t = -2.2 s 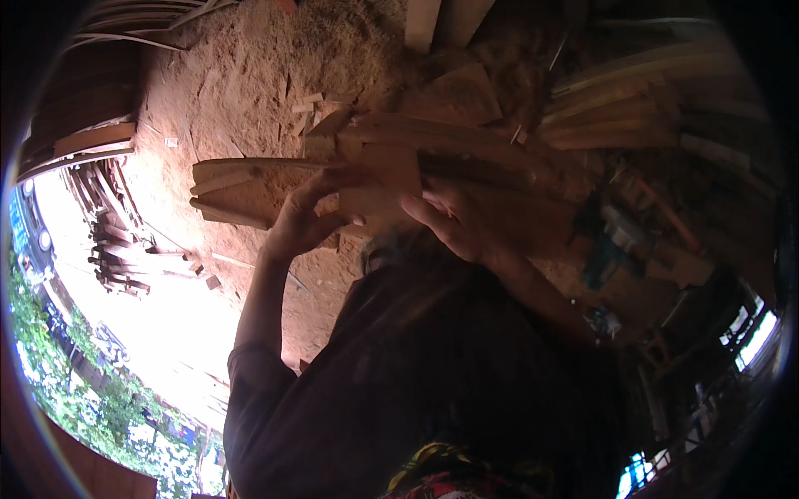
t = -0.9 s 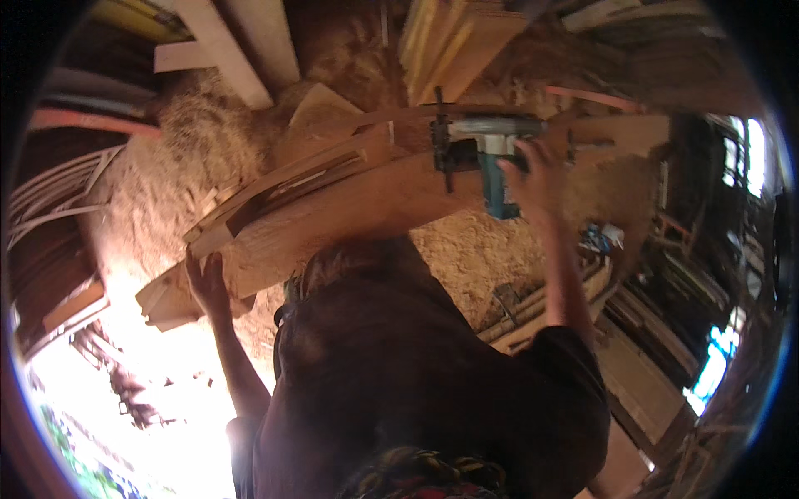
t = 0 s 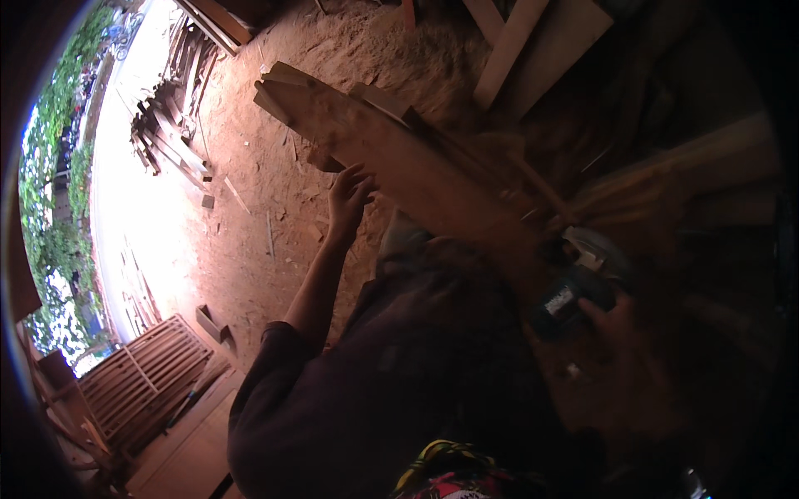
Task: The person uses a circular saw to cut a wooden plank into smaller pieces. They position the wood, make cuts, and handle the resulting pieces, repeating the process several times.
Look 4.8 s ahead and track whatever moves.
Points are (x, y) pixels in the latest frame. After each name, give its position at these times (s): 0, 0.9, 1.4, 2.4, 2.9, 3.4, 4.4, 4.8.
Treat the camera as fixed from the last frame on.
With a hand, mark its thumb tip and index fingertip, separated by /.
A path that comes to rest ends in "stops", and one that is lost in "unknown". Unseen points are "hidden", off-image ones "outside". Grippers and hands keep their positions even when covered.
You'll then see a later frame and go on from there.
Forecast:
teal circular saw with wooden guide: (577, 277) (420, 149) (425, 178) (404, 184) (397, 184) (393, 183) (388, 175) (386, 174)
left hand: (371, 180)/(365, 165) (530, 210)/(523, 191) (459, 119)/(472, 80) (378, 109)/(354, 116) (375, 106)/(347, 114) (372, 102)/(350, 110) (367, 92)/(358, 105) (363, 93)/(358, 107)
right hand: (580, 304)/(592, 284) (420, 213)/(423, 189) (420, 218)/(431, 193) (399, 228)/(395, 189) (395, 221)/(395, 194) (390, 221)/(392, 195) (384, 213)/(383, 192) (378, 215)/(380, 191)

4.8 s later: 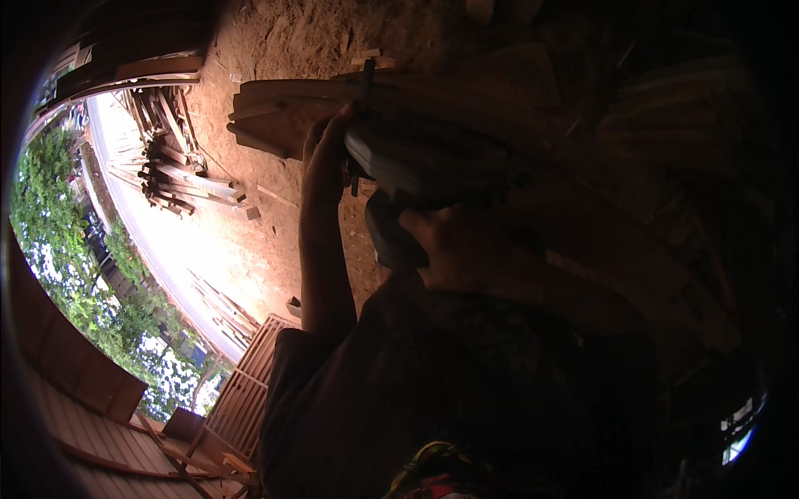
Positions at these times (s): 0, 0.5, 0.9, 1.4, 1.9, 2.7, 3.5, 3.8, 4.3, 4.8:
teal circular saw with wooden guide: (415, 178) (410, 176) (405, 175) (399, 174) (394, 173) (384, 170) (373, 166) (362, 163) (298, 148) (281, 200)
left hand: (343, 108)/(347, 113) (335, 110)/(346, 113) (331, 109)/(344, 113) (326, 109)/(341, 116) (322, 108)/(336, 115) (312, 107)/(327, 112) (302, 107)/(320, 111) (293, 107)/(312, 111) (238, 128)/(243, 110) (209, 200)/(203, 181)
right hand: (424, 261)/(416, 233) (419, 259)/(412, 232) (414, 256)/(406, 232) (408, 256)/(401, 230) (400, 255)/(394, 228) (386, 253)/(382, 222) (374, 249)/(370, 217) (365, 241)/(358, 212) (292, 210)/(280, 185) (297, 280)/(278, 260)

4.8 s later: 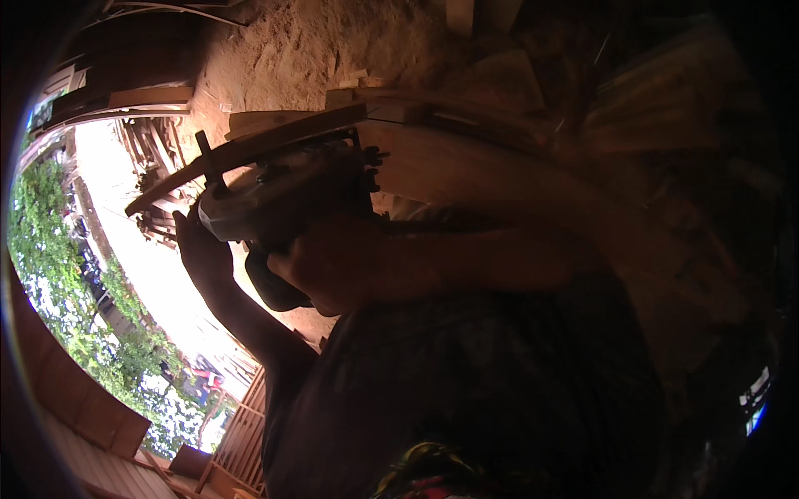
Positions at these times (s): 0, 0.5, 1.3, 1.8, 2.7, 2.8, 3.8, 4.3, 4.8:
teal circular saw with wooden guide: (285, 206) (403, 239) (575, 165) (554, 154) (435, 163) (439, 157) (451, 174) (439, 177) (433, 177)
left hand: (208, 212)/(202, 193) (273, 217)/(287, 190) (392, 142)/(404, 151) (384, 139)/(404, 151) (607, 199)/(602, 169) (589, 196)/(586, 173) (366, 117)/(351, 107) (356, 112)/(370, 124) (351, 110)/(360, 125)
right hand: (305, 282)/(285, 261) (435, 327)/(415, 297) (596, 186)/(606, 167) (575, 178)/(586, 157) (474, 243)/(473, 206) (471, 244)/(467, 205) (459, 264)/(445, 222) (452, 260)/(441, 230) (447, 258)/(436, 229)

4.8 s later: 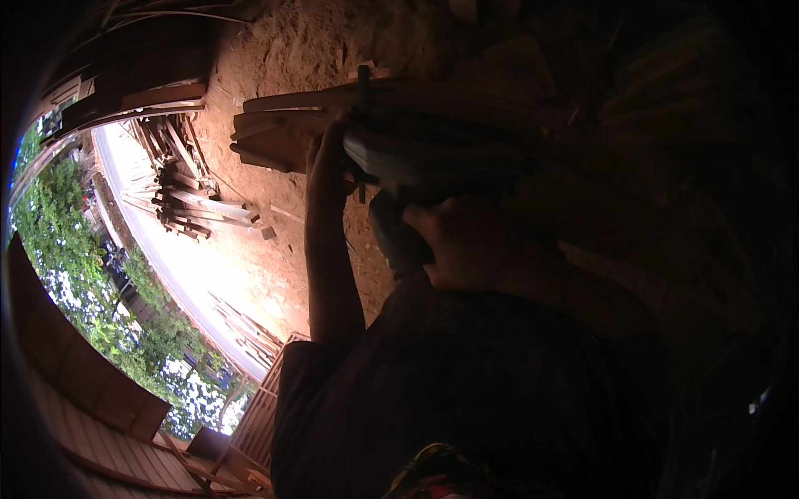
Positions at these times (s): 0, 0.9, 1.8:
teal circular saw with wooden guide: (419, 176) (409, 171) (399, 169)
left hand: (338, 113)/(350, 126) (327, 115)/(342, 125) (319, 120)/(339, 128)
right hand: (432, 259)/(421, 229) (420, 255)/(411, 229) (409, 253)/(401, 225)

